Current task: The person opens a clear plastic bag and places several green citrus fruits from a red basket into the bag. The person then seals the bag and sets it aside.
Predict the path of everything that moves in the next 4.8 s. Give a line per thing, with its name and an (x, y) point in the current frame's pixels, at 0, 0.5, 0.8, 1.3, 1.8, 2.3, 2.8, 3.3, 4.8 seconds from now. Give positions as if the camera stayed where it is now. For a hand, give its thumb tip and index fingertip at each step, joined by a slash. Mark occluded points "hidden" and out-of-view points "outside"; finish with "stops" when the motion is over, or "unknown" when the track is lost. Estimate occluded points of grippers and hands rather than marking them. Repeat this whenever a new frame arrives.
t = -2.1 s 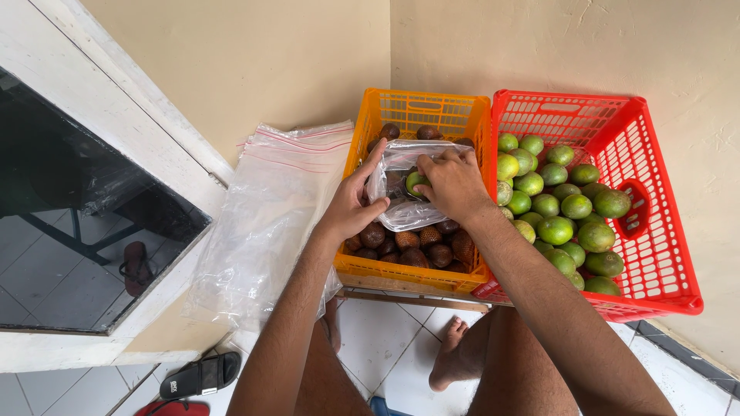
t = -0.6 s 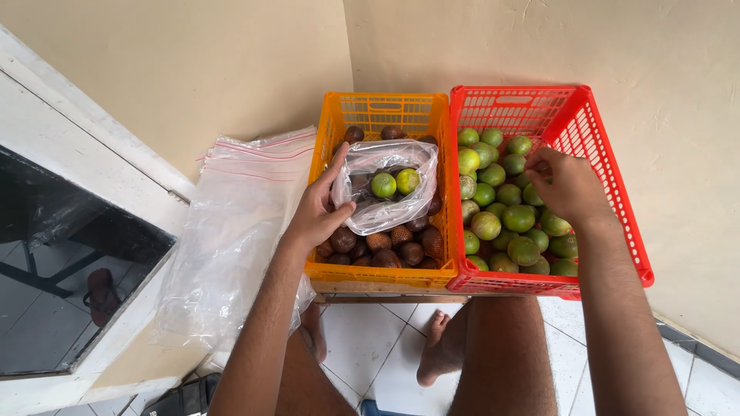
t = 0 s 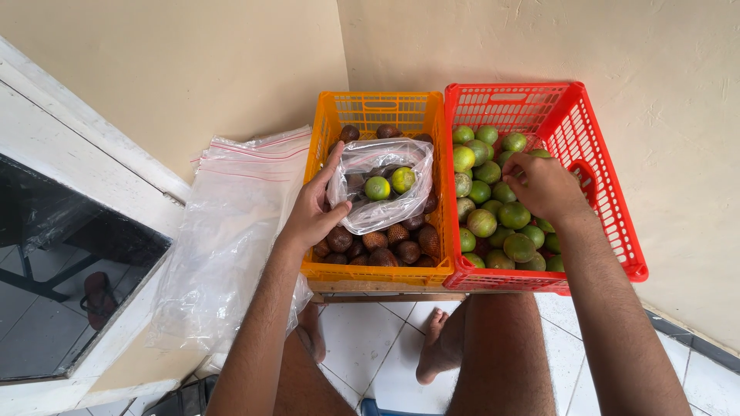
pale green citrus fruit: (461, 158) (461, 158) (461, 158) (461, 158) (461, 158) (461, 158) (461, 158) (461, 158) (377, 174)
right hand: (511, 182)/(508, 175) (490, 173)/(488, 162) (380, 195)/(363, 194) (393, 194)/(375, 174) (382, 195)/(371, 176) (385, 191)/(372, 174) (389, 179)/(374, 172) (498, 144)/(496, 133) (374, 185)/(365, 152)

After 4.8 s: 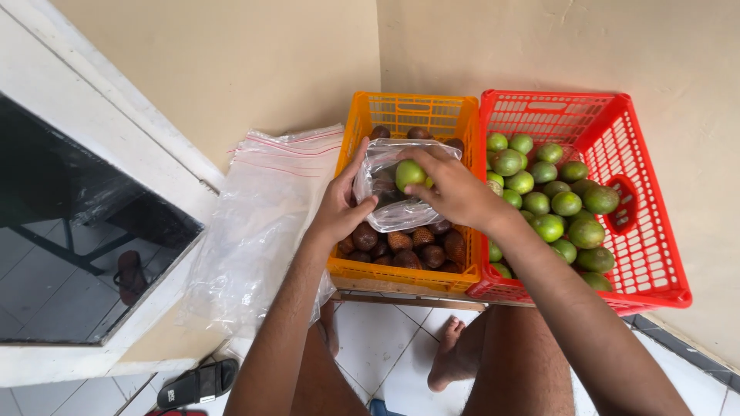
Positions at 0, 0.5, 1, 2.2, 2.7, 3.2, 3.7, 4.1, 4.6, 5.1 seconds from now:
pale green citrus fruit: (409, 176) (392, 178) stops
left hand: (375, 204)/(366, 143) (369, 194)/(362, 138) (370, 198)/(363, 139) (370, 201)/(365, 142) (371, 201)/(367, 141) (372, 204)/(371, 143) (379, 213)/(378, 149) stops
right hand: (405, 186)/(398, 153) (394, 195)/(386, 164) (388, 189)/(378, 164) (419, 179)/(414, 176) (430, 176)/(424, 178) (479, 168)/(472, 155) (546, 196)/(547, 186) (514, 202)/(521, 180) (568, 188)/(570, 168) (570, 180)/(570, 178)

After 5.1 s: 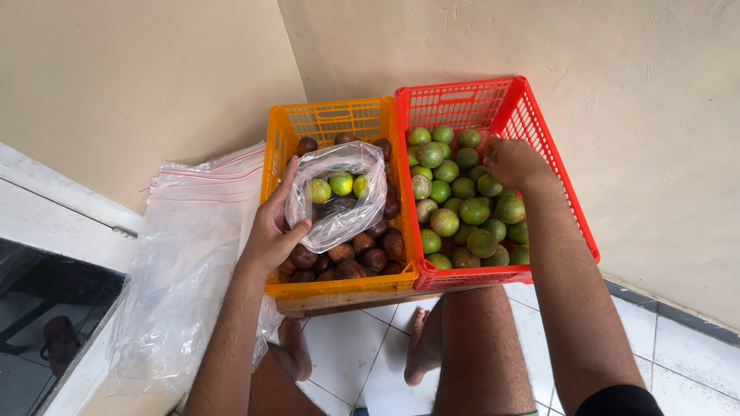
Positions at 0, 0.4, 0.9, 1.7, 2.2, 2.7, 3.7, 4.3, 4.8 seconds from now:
green citrus fruit: (469, 139) (469, 138) (485, 71) (337, 198) (340, 203) stops
green citrus fruit: (489, 185) (489, 185) (489, 185) (489, 185) (489, 185) (489, 185) (489, 185) (457, 132) (337, 184)
right hand: (490, 160)/(491, 158) (471, 142)/(464, 126) (473, 67)/(470, 43) (346, 212)/(330, 183) (349, 215)/(336, 193) (346, 213)/(339, 192) (500, 180)/(489, 163) (448, 149)/(442, 114) (348, 201)/(328, 176)

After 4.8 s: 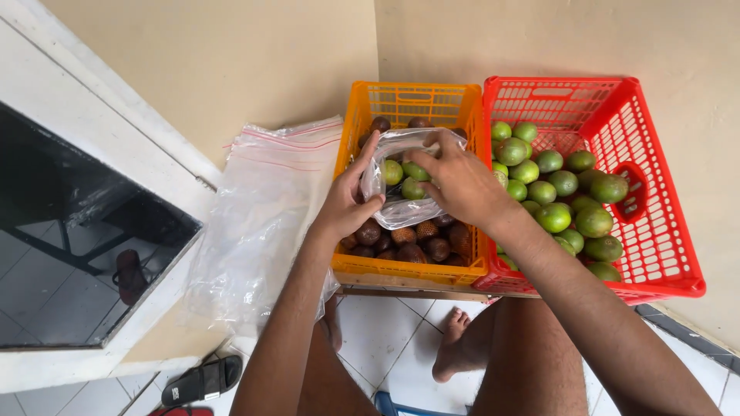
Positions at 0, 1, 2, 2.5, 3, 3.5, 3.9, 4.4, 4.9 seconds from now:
clear plastic zip bag: (407, 179) (410, 174) (412, 180) (423, 166) (423, 163) (419, 155) (413, 146) (421, 142) (424, 139)
green citrus fruit: (417, 168) (391, 187) (391, 190) stops
left hand: (382, 202)/(377, 138) (379, 199)/(374, 134) (371, 184)/(370, 138) (368, 176)/(346, 141) (379, 166)/(377, 157) (372, 143)/(361, 133) (322, 133)/(324, 124) (354, 131)/(352, 106) (329, 127)/(339, 110)
right hand: (424, 187)/(408, 158) (392, 205)/(385, 174) (453, 169)/(453, 145) (475, 133)/(472, 121) (473, 141)/(473, 114) (482, 133)/(474, 135) (491, 116)/(489, 91) (513, 84)/(513, 77) (508, 97)/(531, 63)

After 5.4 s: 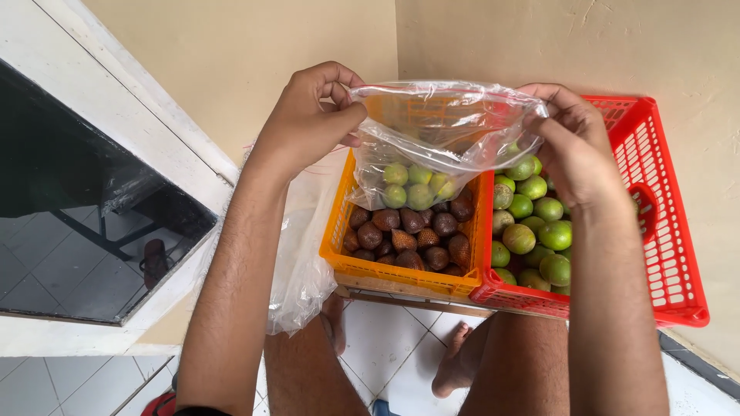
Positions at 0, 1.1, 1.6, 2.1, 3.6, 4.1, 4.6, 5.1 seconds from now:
clear plastic zip bag: (434, 142) (420, 140) (412, 143) (417, 146) (431, 111) (425, 115) (416, 119) (408, 123)
bright green citrus fruit: (420, 173) (412, 181) (407, 191) (408, 192) (423, 192) (421, 196) (417, 194) (410, 197)
yellow-green citrus fruit: (443, 185) (440, 189) (437, 194) (438, 195) (457, 197) (455, 201) (453, 193) (445, 193)
pale green citrus fruit: (395, 174) (387, 183) (381, 194) (382, 195) (393, 196) (391, 195) (388, 193) (379, 199)
green citrus fruit: (420, 196) (411, 205) (405, 217) (406, 218) (416, 216) (406, 215) (401, 211) (394, 216)
green citrus fruit: (394, 196) (385, 207) (377, 218) (379, 219) (384, 219) (376, 217) (365, 213) (356, 217)
left hand: (356, 110)/(368, 96) (311, 93)/(325, 90) (314, 90)/(325, 85) (320, 94)/(323, 93) (294, 24)/(297, 24) (297, 32)/(284, 26) (295, 54)/(287, 32) (282, 55)/(271, 32)
right hand: (524, 124)/(521, 98) (547, 91)/(541, 71) (535, 90)/(524, 89) (520, 106)/(518, 97) (586, 20)/(618, 1) (573, 29)/(592, 17) (558, 39)/(571, 34) (543, 45)/(551, 38)

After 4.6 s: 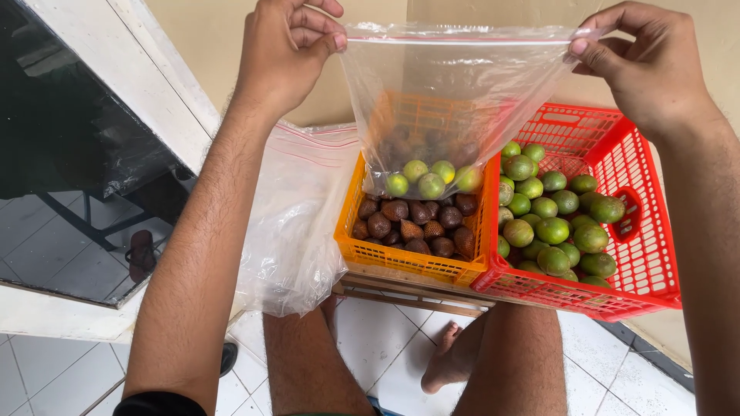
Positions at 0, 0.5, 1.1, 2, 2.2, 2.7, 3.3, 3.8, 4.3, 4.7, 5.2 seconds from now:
clear plastic zip bag: (442, 106) (434, 109) (425, 119) (422, 125) (425, 122) (428, 121) (430, 125) (424, 123) (428, 121) (428, 124) (422, 129)
bright green citrus fruit: (442, 172) (435, 175) (430, 176) (426, 175) (424, 174) (427, 171) (428, 173) (426, 168) stops
yellow-green citrus fruit: (467, 179) (460, 179) (456, 177) (451, 176) (449, 175) (451, 173) (452, 179) (450, 175) (445, 176) stops
pale green citrus fruit: (415, 171) (406, 176) (403, 179) (401, 183) (401, 184) (405, 183) (408, 187) (408, 185) (404, 184) stops
green citrus fruit: (397, 185) (388, 189) (378, 194) (370, 195) stops
left hand: (340, 37)/(338, 16) (328, 37)/(322, 15) (343, 52)/(339, 42) (339, 66)/(335, 49) (339, 67)/(328, 55) (356, 70)/(332, 27) (387, 188)/(383, 152) (377, 142)/(375, 130) (349, 84)/(343, 73) (349, 58)/(341, 48) (361, 74)/(361, 77)
right hand: (570, 44)/(581, 40) (557, 48)/(564, 42) (453, 60)/(457, 31) (393, 76)/(399, 12) (488, 122)/(631, 11) (438, 160)/(442, 137) (447, 185)/(459, 148) (466, 156)/(473, 127) (501, 126)/(505, 120) (499, 123)/(503, 110) (401, 94)/(399, 43)

